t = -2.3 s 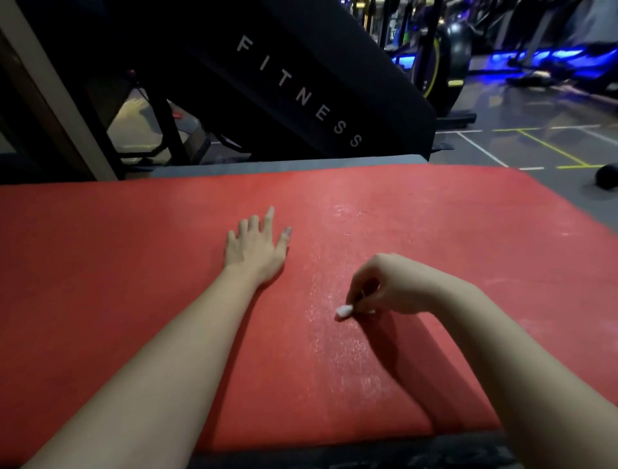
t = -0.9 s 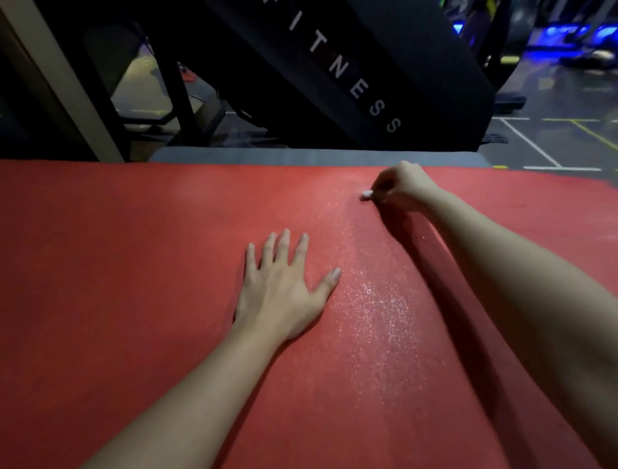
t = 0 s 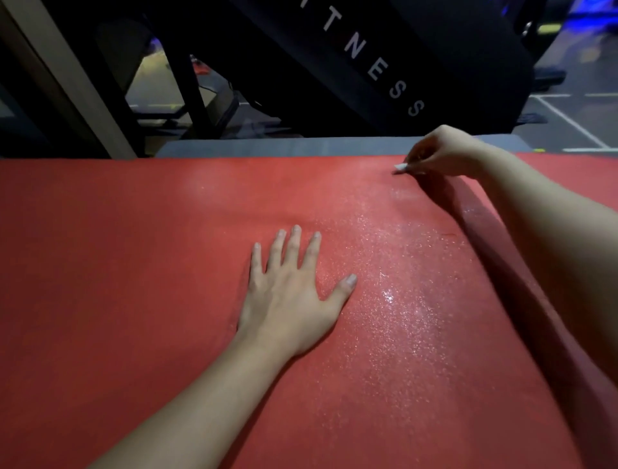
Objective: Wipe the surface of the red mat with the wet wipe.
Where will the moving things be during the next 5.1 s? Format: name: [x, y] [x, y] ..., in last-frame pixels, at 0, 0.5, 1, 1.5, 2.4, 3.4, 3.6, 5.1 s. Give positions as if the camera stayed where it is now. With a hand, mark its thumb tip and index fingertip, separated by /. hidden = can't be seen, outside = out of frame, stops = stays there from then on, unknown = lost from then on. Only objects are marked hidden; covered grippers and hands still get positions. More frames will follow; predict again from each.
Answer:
small white wet wipe: [401, 167] [416, 204] [435, 340] [476, 390] outside outside outside outside
red exercise mat: [256, 276] [256, 276] [256, 276] [256, 276] [256, 276] [243, 277] [249, 275] [261, 280]
left hand: [351, 275]/[316, 227] [349, 271]/[315, 228] [348, 270]/[316, 229] [347, 267]/[315, 228] outside/[363, 406] outside outside outside/[214, 446]
right hand: [399, 172]/[410, 170] [416, 205]/[425, 205] [446, 340]/[452, 336] [482, 398]/[487, 391] outside outside outside outside

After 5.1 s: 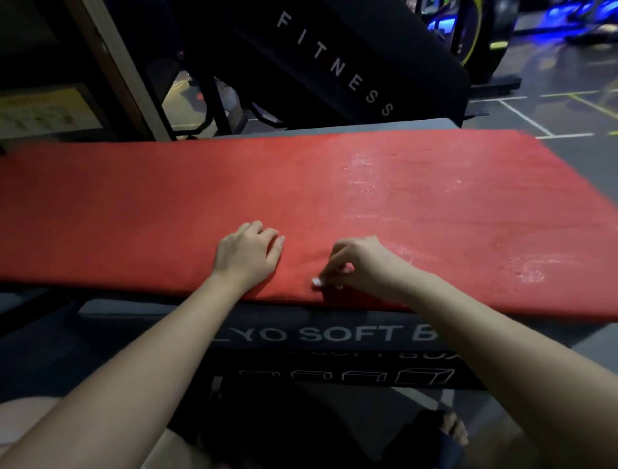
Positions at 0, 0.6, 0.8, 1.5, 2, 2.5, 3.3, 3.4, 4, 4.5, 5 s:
small white wet wipe: [318, 282] [325, 228] [329, 242] [342, 187] [338, 182] [334, 173] [340, 141] [342, 139] [354, 137] [357, 158] [354, 188]
left hand: [281, 239]/[272, 240] [287, 203]/[287, 192] [296, 186]/[294, 175] [302, 186]/[296, 171] stops
right hand: [322, 282]/[321, 278] [335, 232]/[328, 227] [329, 241]/[329, 239] [350, 189]/[345, 186] [345, 181]/[342, 180] [336, 175]/[338, 175] [341, 142]/[346, 142] [343, 140]/[348, 139] [352, 137]/[358, 137] [363, 159]/[361, 158] [357, 189]/[356, 188]

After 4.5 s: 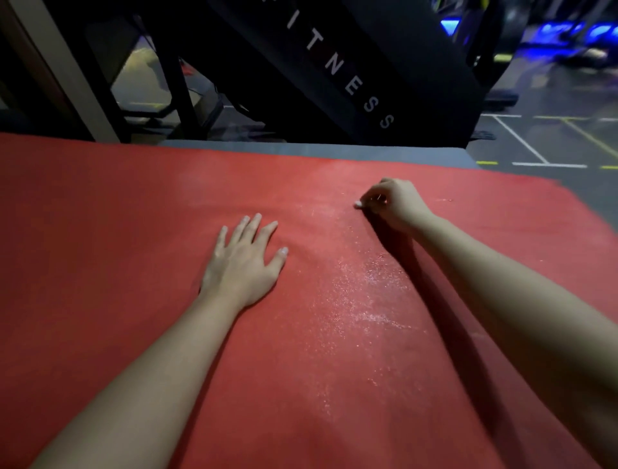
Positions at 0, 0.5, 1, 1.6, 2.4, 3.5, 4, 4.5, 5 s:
small white wet wipe: [358, 204] [355, 265] [360, 400] outside [402, 453] [381, 294] [373, 234] [378, 205] [375, 187]
left hand: [281, 246]/[272, 218] [284, 246]/[273, 218] [288, 281]/[284, 246] [281, 327]/[273, 288] [278, 329]/[271, 289] [313, 241]/[302, 216] [315, 237]/[306, 209] stops
right hand: [367, 207]/[364, 204] [360, 268]/[359, 264] [370, 405]/[360, 397] outside [409, 461]/[402, 443] [391, 296]/[385, 292] [376, 234]/[377, 232] [383, 206]/[384, 204] [377, 188]/[381, 188]

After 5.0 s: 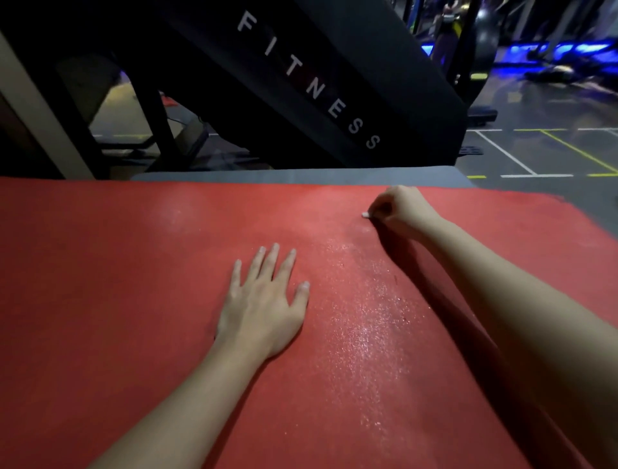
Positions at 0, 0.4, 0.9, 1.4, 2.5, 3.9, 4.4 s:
small white wet wipe: [366, 215] [361, 204] [370, 192] [379, 211] [404, 340] outside outside
left hand: [304, 279]/[291, 243] [304, 279]/[291, 241] [305, 279]/[293, 241] [306, 280]/[292, 243] [304, 279]/[290, 245] [339, 391]/[316, 335] [335, 397]/[311, 341]
right hand: [369, 216]/[373, 216] [367, 204]/[368, 204] [374, 194]/[378, 195] [386, 214]/[383, 212] [406, 347]/[409, 345] outside outside

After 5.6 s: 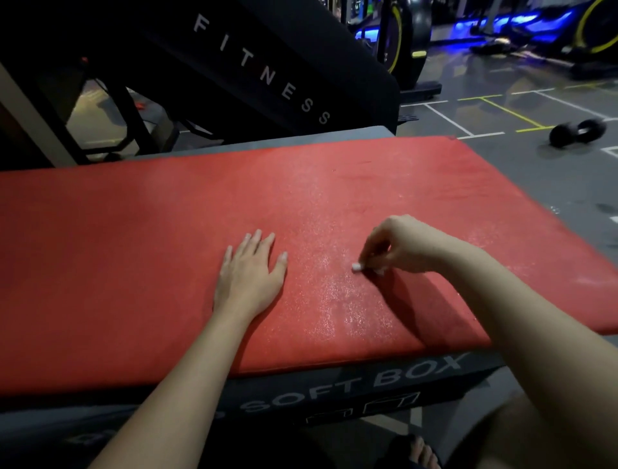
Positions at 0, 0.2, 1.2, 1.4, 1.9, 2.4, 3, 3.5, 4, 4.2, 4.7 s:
small white wet wipe: [357, 267] [347, 242] [345, 217] [343, 191] [331, 174] [328, 171] [330, 149] [335, 139] [343, 142] [338, 155] [342, 173]
left hand: [282, 252]/[268, 230] [282, 251]/[269, 229] [300, 207]/[292, 186] [301, 205]/[291, 185] [303, 203]/[292, 182] stops
right hand: [361, 270]/[362, 266] [354, 245]/[353, 241] [351, 216]/[349, 215] [345, 190]/[350, 189] [333, 173]/[336, 173] [330, 170]/[334, 171] [334, 149]/[333, 151] [341, 141]/[338, 141] [348, 144]/[347, 145] [347, 155]/[343, 155] [344, 175]/[345, 174]

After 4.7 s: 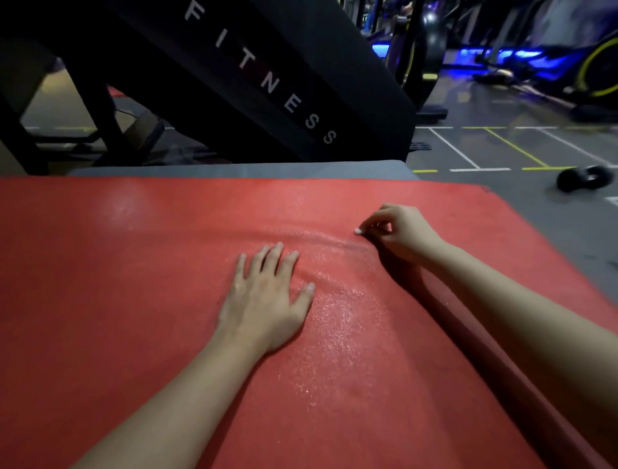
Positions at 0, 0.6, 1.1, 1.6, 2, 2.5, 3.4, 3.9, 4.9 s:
small white wet wipe: [359, 231] [362, 251] [376, 314] [399, 393] outside outside [435, 400] [409, 322] [380, 243]
left hand: [310, 282]/[294, 246] [309, 282]/[292, 249] [307, 279]/[291, 248] [306, 278]/[291, 251] [318, 303]/[304, 278] [332, 371]/[313, 326] [330, 373]/[313, 326] [324, 333]/[306, 323] [333, 282]/[327, 245]
right hand: [362, 234]/[363, 232] [371, 258]/[366, 254] [379, 317]/[382, 314] [401, 395]/[403, 393] outside/[424, 462] outside [436, 413]/[437, 399] [410, 325]/[412, 318] [380, 244]/[386, 244]

